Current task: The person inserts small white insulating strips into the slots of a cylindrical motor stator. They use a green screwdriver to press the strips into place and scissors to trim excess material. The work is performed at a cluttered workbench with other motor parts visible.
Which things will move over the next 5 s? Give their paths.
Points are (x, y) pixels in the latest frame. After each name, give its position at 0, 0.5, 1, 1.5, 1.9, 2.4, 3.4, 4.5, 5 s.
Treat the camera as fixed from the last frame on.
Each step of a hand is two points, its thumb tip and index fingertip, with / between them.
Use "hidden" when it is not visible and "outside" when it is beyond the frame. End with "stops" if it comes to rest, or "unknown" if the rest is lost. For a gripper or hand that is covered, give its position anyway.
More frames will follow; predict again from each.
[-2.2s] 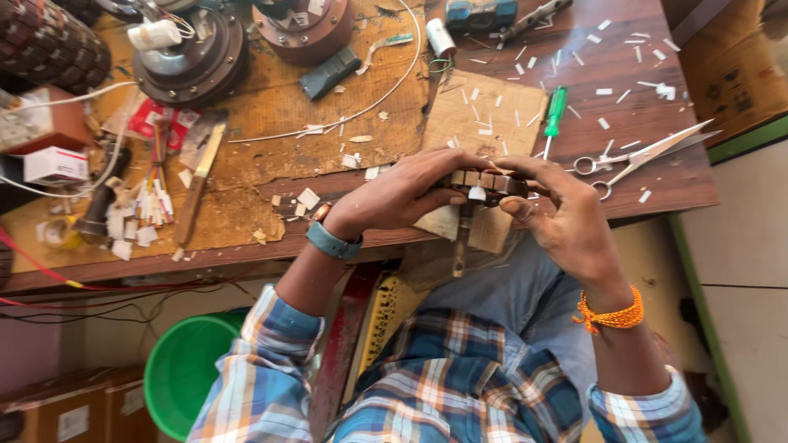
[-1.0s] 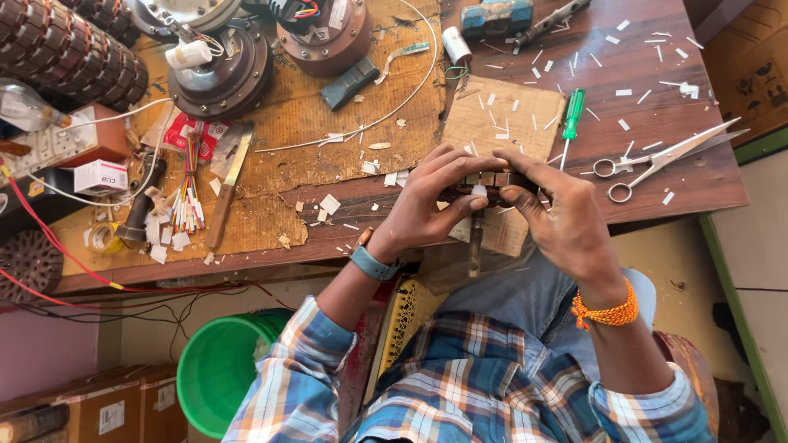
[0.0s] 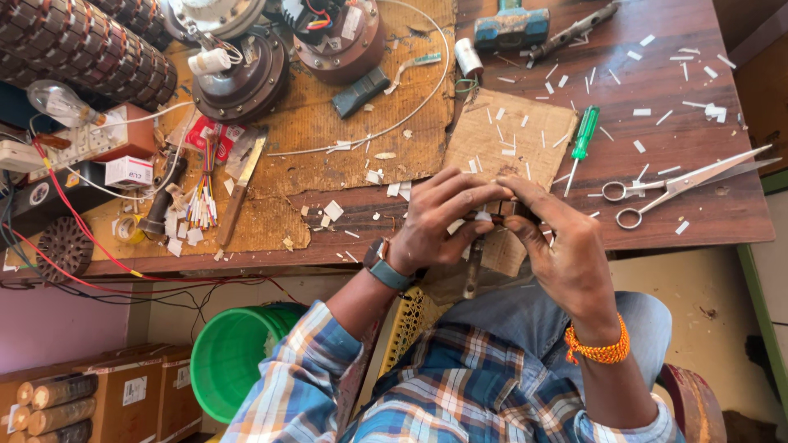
motor stator with shaft: (489, 210) (489, 215) (493, 209) (496, 207) (498, 232) (492, 244) (488, 235) (483, 239) (490, 239)
left hand: (496, 226)/(502, 188) (494, 229)/(502, 187) (501, 217)/(509, 184) (494, 230)/(486, 184) (509, 253)/(495, 213) (511, 267)/(488, 232) (499, 257)/(480, 224) (501, 277)/(495, 244) (510, 269)/(504, 236)
right hand: (502, 222)/(508, 178) (501, 227)/(506, 189) (509, 218)/(515, 181) (517, 219)/(520, 176) (511, 249)/(517, 199) (501, 262)/(508, 215) (496, 256)/(506, 210) (493, 274)/(502, 237) (503, 267)/(512, 230)

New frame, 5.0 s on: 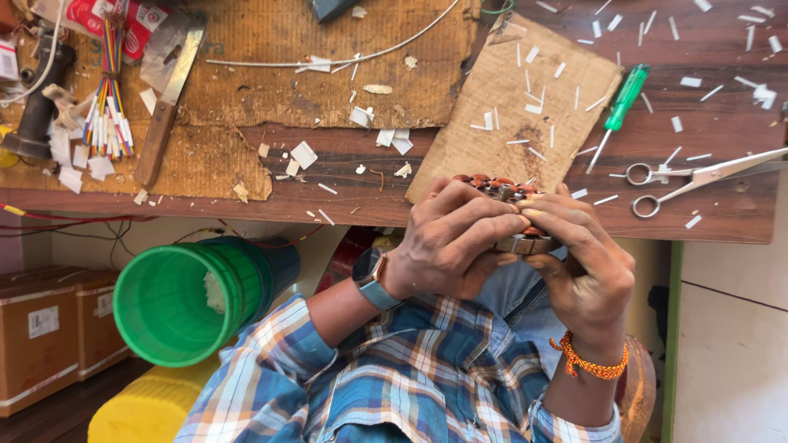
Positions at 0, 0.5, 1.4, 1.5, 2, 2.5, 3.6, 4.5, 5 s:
motor stator with shaft: (505, 219) (518, 187) (546, 165) stops
green screwdriver: (621, 108) (621, 108) (694, 212) (689, 223) (644, 233) (641, 238) (611, 250) (657, 199) (672, 187)
left hand: (518, 253)/(523, 219) (504, 205)/(519, 168) (544, 195)/(567, 146) (539, 192)/(564, 145) (537, 186)/(561, 141) (545, 191)/(564, 140) (552, 187)/(566, 140) (560, 195)/(573, 144) (544, 206)/(574, 144)
right hand: (520, 258)/(532, 212) (618, 126)/(626, 99) (710, 229)/outside (699, 240)/(784, 170) (624, 227)/(679, 237) (629, 225)/(682, 234) (579, 222)/(592, 215) (614, 166)/(643, 157) (650, 159)/(650, 152)

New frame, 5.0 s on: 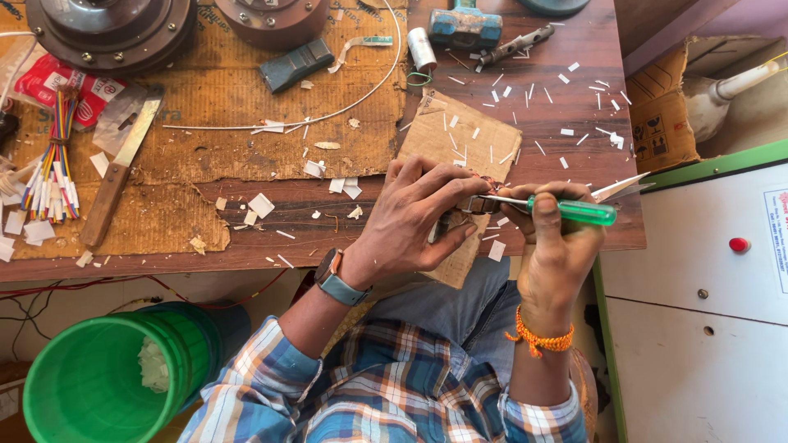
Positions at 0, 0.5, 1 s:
green screwdriver: (560, 209) (592, 213) (571, 245)
left hand: (473, 233)/(487, 183) (453, 212)/(464, 173) (466, 216)/(489, 178)
right hand: (540, 190)/(541, 185) (599, 204)/(588, 190) (531, 232)/(554, 225)

